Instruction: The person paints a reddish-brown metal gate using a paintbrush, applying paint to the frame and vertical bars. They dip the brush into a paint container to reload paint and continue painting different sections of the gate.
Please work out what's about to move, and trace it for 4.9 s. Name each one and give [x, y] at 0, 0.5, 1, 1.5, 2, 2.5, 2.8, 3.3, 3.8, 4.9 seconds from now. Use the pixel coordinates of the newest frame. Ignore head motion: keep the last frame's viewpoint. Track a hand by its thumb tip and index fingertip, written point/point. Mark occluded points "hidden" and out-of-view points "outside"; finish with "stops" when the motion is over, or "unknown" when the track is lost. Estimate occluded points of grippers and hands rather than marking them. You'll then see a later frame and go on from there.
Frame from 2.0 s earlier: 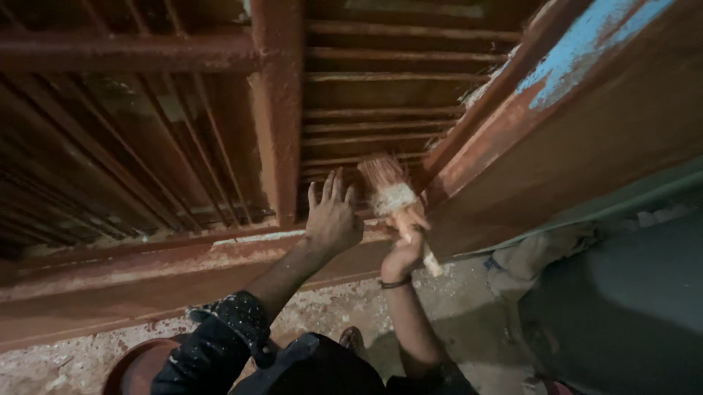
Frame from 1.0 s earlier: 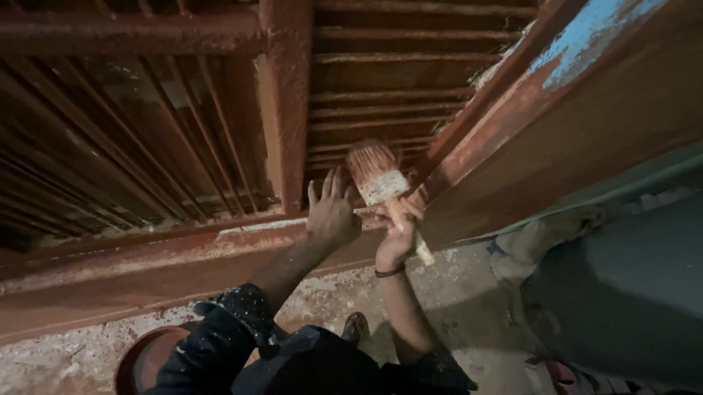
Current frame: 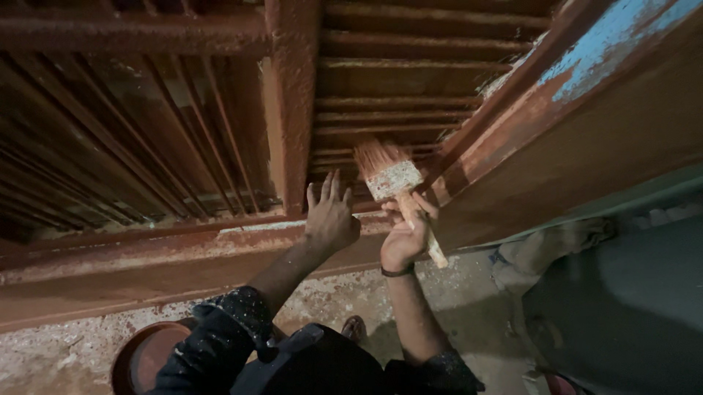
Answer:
wide wooden-handled paintbrush: [400, 192] [408, 189] [418, 191] [426, 204] [429, 208] [421, 207] [434, 188] [409, 202] [393, 211] [340, 250]
left hand: [354, 224]/[345, 187] [360, 224]/[352, 185] [373, 215]/[370, 180] [387, 218]/[383, 184] [395, 220]/[394, 182] [384, 218]/[381, 179] [383, 214]/[377, 177] [362, 234]/[358, 199] [351, 238]/[347, 203] [305, 289]/[298, 250]
right hand: [415, 218]/[414, 200] [425, 213]/[424, 196] [438, 210]/[428, 195] [445, 223]/[437, 209] [445, 222]/[439, 208] [429, 217]/[428, 206] [452, 212]/[449, 194] [431, 226]/[420, 210] [413, 228]/[409, 212] [353, 255]/[350, 245]

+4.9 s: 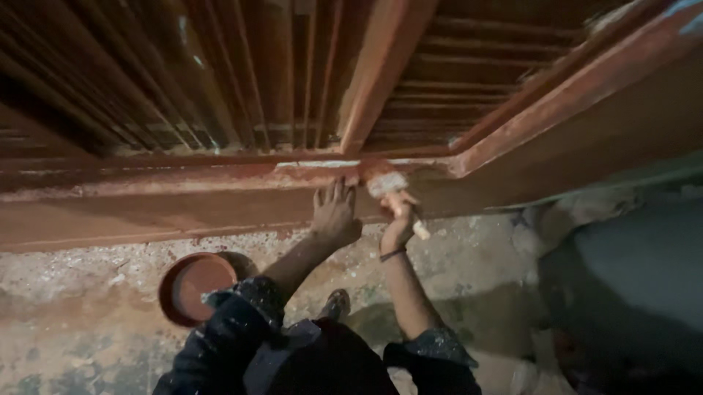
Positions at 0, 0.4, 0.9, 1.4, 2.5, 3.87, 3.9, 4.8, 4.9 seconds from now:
wide wooden-handled paintbrush: [391, 191] [325, 271] [279, 305] [239, 307] [238, 320] [299, 270] [303, 261] [350, 139] [362, 130]
left hand: [357, 225]/[351, 188] [287, 292]/[277, 260] [247, 330]/[234, 306] [203, 349]/[199, 317] [190, 339]/[199, 308] [244, 294]/[260, 252] [249, 290]/[266, 247] [334, 210]/[340, 169] [340, 205]/[349, 161]
right hand: [405, 196]/[401, 187] [330, 272]/[332, 270] [292, 310]/[288, 307] [239, 318]/[241, 314] [243, 330]/[248, 324] [293, 308]/[306, 297] [295, 298]/[308, 289] [340, 164]/[348, 150] [349, 164]/[356, 152]

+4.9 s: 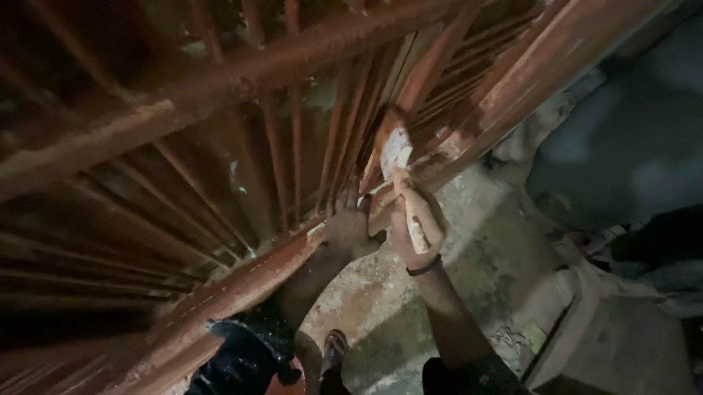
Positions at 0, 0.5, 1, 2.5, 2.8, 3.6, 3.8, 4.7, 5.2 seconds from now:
wide wooden-handled paintbrush: [399, 167] [435, 108] [432, 121] [388, 187] [387, 190] [381, 192] [378, 199] [380, 197] [377, 203]
left hand: [382, 238]/[365, 195] [396, 205]/[381, 157] [398, 215]/[382, 162] [378, 233]/[369, 196] [376, 231]/[365, 201] [368, 245]/[355, 214] [370, 240]/[359, 208] [369, 245]/[354, 217] [365, 247]/[350, 220]
right hand: [402, 203]/[405, 189] [433, 156]/[440, 137] [432, 159]/[437, 135] [389, 210]/[392, 194] [386, 220]/[390, 204] [383, 221]/[385, 204] [377, 225]/[380, 214] [391, 222]/[390, 213] [388, 222]/[385, 215]

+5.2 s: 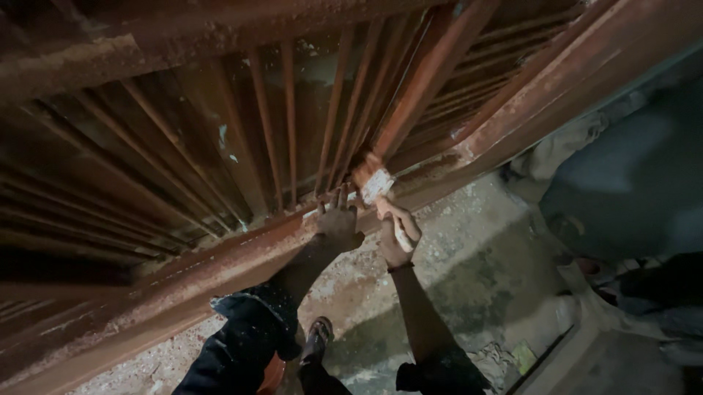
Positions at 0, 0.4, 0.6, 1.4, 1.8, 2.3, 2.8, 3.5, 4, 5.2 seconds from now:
wide wooden-handled paintbrush: [380, 194] [381, 197] [371, 211] [374, 201] [394, 172] [419, 132] [435, 112] [438, 116] [430, 115] [370, 204]
left hand: [361, 237]/[351, 209] [359, 236]/[350, 202] [359, 233]/[349, 199] [365, 229]/[358, 193] [367, 225]/[358, 193] [377, 216]/[365, 181] [383, 206]/[371, 172] [399, 193]/[387, 146] [394, 197]/[381, 154] [361, 232]/[352, 207]
right hand: [388, 215]/[386, 208] [387, 217]/[386, 211] [384, 221]/[382, 214] [379, 216]/[381, 205] [397, 204]/[401, 198] [419, 179]/[421, 171] [436, 159]/[438, 150] [436, 150]/[439, 141] [432, 157]/[436, 149] [382, 212]/[379, 205]

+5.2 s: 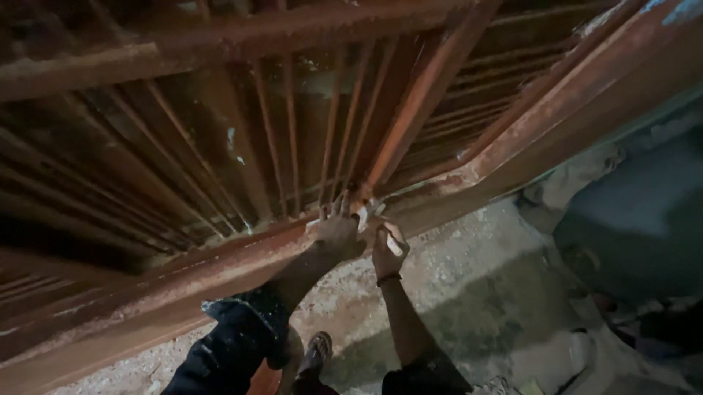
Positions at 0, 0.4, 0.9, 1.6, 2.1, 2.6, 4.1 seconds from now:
wide wooden-handled paintbrush: [372, 217] [379, 212] [391, 207] [384, 199] [380, 198] [376, 185] [410, 126]
left hand: [362, 244]/[355, 220] [359, 244]/[353, 215] [356, 241]/[347, 217] [357, 239]/[346, 209] [347, 237]/[332, 213] [340, 233]/[326, 210] [336, 228]/[332, 186]
right hand: [383, 225]/[380, 219] [394, 232]/[392, 225] [412, 233]/[409, 225] [405, 211]/[405, 205] [405, 210]/[406, 202] [405, 210]/[408, 200] [438, 177]/[439, 163]

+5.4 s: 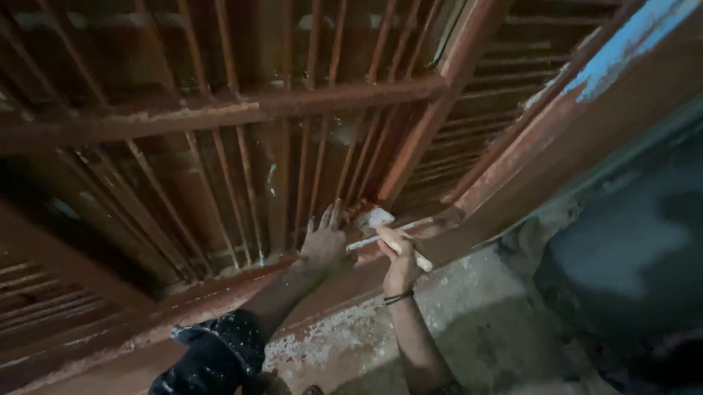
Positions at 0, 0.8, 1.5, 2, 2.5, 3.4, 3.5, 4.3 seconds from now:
wide wooden-handled paintbrush: [379, 224] [409, 178] [378, 230] [378, 229] [382, 234] [374, 246] [367, 262] [363, 256]
left hand: [352, 258]/[337, 242] [352, 254]/[343, 211] [354, 262]/[349, 224] [356, 268]/[350, 237] [357, 275]/[347, 253] [356, 291]/[346, 267] [355, 292]/[347, 265] [340, 290]/[332, 268]
right hand: [402, 232]/[391, 225] [436, 217]/[437, 209] [399, 234]/[394, 231] [401, 240]/[400, 236] [404, 249]/[402, 243] [393, 260]/[388, 256] [386, 263]/[382, 260] [376, 262]/[374, 262]

